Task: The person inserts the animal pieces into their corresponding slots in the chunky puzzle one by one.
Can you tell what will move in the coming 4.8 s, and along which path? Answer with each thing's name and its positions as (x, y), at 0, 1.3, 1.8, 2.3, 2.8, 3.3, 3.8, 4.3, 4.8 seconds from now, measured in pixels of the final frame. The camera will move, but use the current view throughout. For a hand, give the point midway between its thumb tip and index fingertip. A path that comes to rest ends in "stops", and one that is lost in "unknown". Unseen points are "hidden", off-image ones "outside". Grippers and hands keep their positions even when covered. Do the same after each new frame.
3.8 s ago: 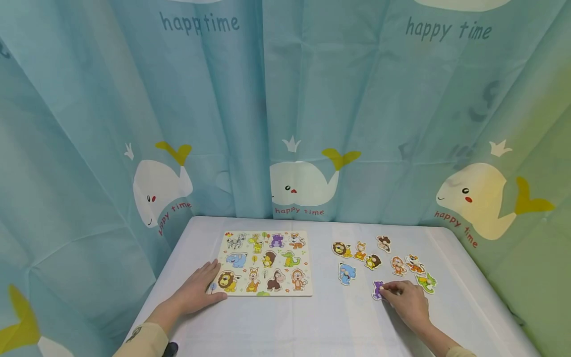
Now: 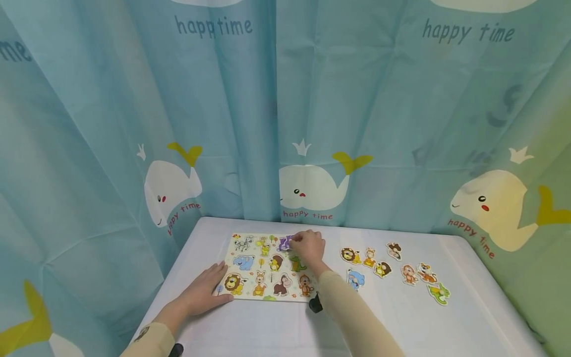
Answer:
right hand: (291, 243) (285, 245) (285, 245) (285, 245) (285, 245) (293, 233) (306, 233) (334, 234) (361, 239)

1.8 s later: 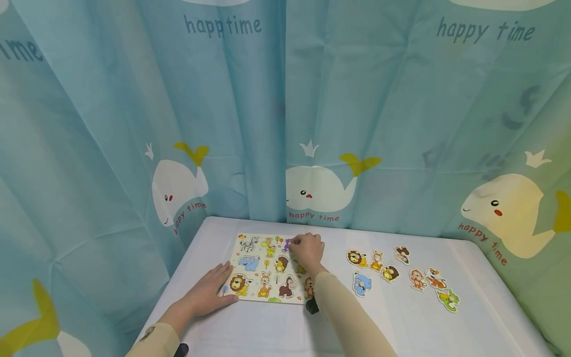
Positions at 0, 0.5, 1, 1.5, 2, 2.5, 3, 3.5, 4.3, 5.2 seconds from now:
right hand: (290, 246) (290, 247) (291, 247) (299, 235) (313, 235) (341, 236) (368, 242) (403, 248) (435, 262) (443, 279)

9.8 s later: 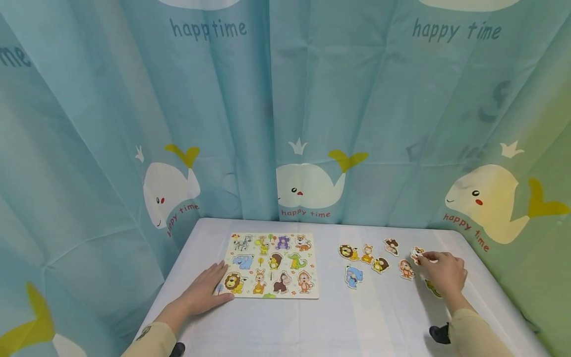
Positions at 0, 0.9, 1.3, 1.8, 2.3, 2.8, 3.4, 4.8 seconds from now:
orange tiger puzzle piece: (418, 256) (375, 245) (357, 242) (340, 241) (326, 240) (317, 241) (310, 242) (303, 241)
right hand: (424, 259) (379, 248) (361, 245) (342, 243) (328, 243) (319, 243) (310, 244) (303, 244)

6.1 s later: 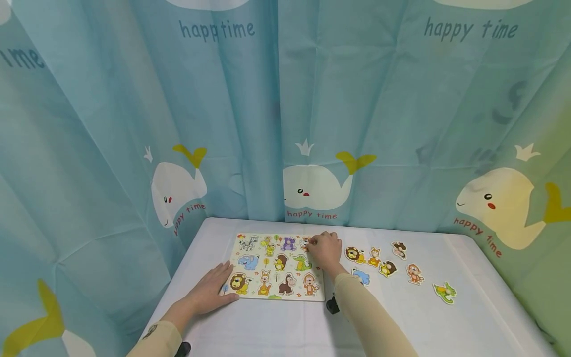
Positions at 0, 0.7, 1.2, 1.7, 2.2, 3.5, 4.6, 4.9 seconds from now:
right hand: (308, 246) (308, 246) (308, 247) (312, 242) (326, 232) (356, 267) (360, 282) (359, 282)

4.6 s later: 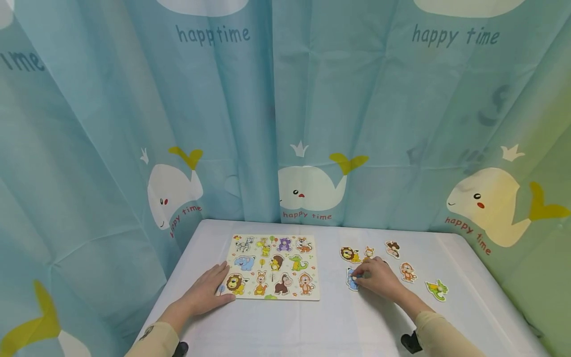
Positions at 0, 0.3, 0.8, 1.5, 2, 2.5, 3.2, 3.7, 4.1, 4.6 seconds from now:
blue elephant puzzle piece: (353, 279) (353, 279) (353, 280) (349, 280) (350, 280) (350, 280) (349, 280) (342, 270) (332, 264) (316, 260)
right hand: (354, 281) (354, 281) (354, 281) (353, 282) (353, 281) (352, 282) (352, 281) (345, 270) (334, 265) (318, 261)

